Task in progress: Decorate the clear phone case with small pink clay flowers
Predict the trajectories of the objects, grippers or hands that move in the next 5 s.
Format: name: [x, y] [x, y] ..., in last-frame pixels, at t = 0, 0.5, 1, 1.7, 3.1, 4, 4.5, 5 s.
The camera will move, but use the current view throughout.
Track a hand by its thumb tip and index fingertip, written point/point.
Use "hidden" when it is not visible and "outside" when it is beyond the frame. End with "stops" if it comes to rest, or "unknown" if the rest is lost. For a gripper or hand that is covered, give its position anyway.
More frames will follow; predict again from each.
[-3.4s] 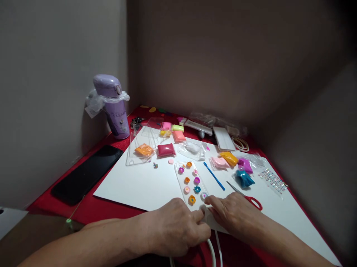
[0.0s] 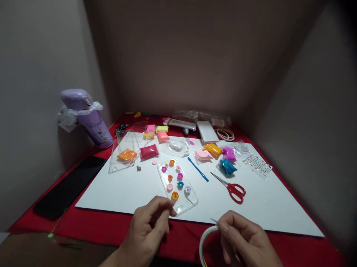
white double-sided tape roll: [215, 248] [226, 235] [237, 222] [237, 213] [233, 214] [232, 214] [226, 212] [228, 212]
left hand: [169, 211]/[175, 211] [174, 218]/[186, 210] [180, 223]/[193, 213] [180, 219]/[190, 208] [182, 215]/[190, 203] [182, 216]/[191, 202] [181, 216]/[190, 206] [181, 214]/[190, 205]

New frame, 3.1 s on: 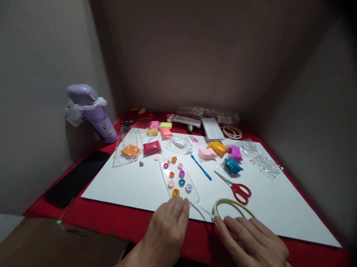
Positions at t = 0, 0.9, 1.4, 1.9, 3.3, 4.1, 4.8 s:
white double-sided tape roll: [235, 214] [234, 214] [227, 212] [230, 212] [226, 238] [207, 243] [198, 232]
red-handled scissors: [235, 188] [235, 188] [235, 188] [235, 188] [235, 188] [216, 197] [204, 194]
left hand: [182, 212]/[191, 200] [181, 212]/[192, 200] [180, 212]/[191, 204] [181, 211]/[190, 202] [197, 240]/[210, 230] [185, 231]/[192, 225] [183, 225]/[188, 219]
right hand: [234, 236]/[217, 221] [228, 230]/[215, 218] [232, 229]/[215, 215] [227, 224]/[217, 207] [244, 192]/[239, 190] [224, 195]/[217, 195] [215, 189]/[208, 195]

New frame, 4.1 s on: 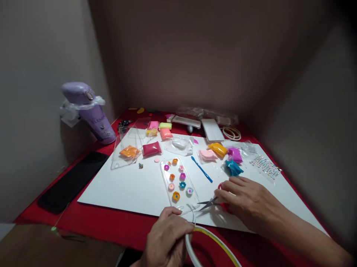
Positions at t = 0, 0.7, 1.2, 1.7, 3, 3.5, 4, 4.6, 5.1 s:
white double-sided tape roll: [213, 252] [201, 235] [197, 233] [202, 231] [203, 232] [202, 234] [203, 238] [209, 253] outside
red-handled scissors: [218, 200] [205, 197] [203, 198] [203, 198] [203, 198] [202, 197] [203, 197] [221, 202] [247, 193]
left hand: [190, 239]/[197, 233] [187, 232]/[192, 226] [187, 233]/[190, 227] [191, 234]/[195, 227] [191, 232]/[197, 227] [191, 234]/[196, 229] [191, 234]/[198, 229] [187, 233]/[197, 229] [188, 249]/[201, 244]
right hand: [226, 198]/[219, 199] [217, 192]/[210, 198] [216, 194]/[211, 202] [215, 194]/[212, 203] [214, 195]/[205, 198] [213, 193]/[202, 193] [211, 196]/[205, 195] [233, 199]/[220, 197] [264, 201]/[247, 193]

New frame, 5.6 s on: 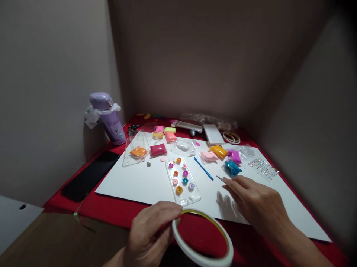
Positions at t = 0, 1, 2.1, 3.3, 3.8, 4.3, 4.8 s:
white double-sided tape roll: [202, 237] [154, 161] [184, 146] stops
red-handled scissors: [224, 182] hidden hidden [235, 188] stops
left hand: [174, 223]/[186, 214] [135, 167]/[141, 159] [179, 142]/[177, 139] [182, 177]/[185, 177] [181, 181]/[187, 181] [183, 200]/[180, 208] [182, 200]/[182, 206]
right hand: [229, 185]/[227, 182] [215, 169]/[212, 168] [215, 168]/[212, 169] [204, 208]/[199, 208] [201, 206]/[191, 204] [205, 204]/[195, 200] [204, 204]/[196, 204]

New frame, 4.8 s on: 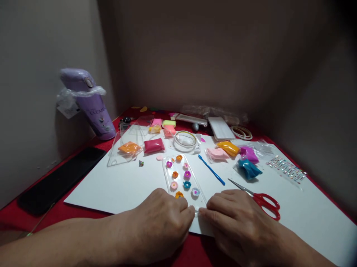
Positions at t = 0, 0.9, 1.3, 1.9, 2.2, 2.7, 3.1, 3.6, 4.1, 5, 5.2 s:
right hand: [217, 224]/[203, 223] [216, 225]/[207, 226] [216, 224]/[204, 222] [216, 224]/[208, 226] [216, 225]/[206, 225] [216, 223]/[206, 223] [217, 226]/[214, 229] [216, 226]/[214, 229] [216, 225]/[216, 229] [212, 224]/[212, 229] [212, 226]/[209, 229]

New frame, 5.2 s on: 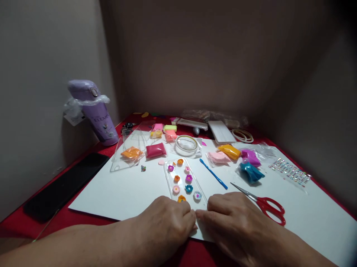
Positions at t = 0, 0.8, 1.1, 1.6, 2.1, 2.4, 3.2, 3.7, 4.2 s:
left hand: [188, 222]/[187, 231] [182, 216]/[184, 227] stops
right hand: [215, 231]/[212, 235] [210, 213]/[208, 219] [211, 212]/[209, 218] [212, 212]/[202, 216] [213, 212]/[205, 216] [212, 212]/[207, 216] [214, 213]/[205, 217] [214, 212]/[205, 216] [213, 211]/[207, 217]

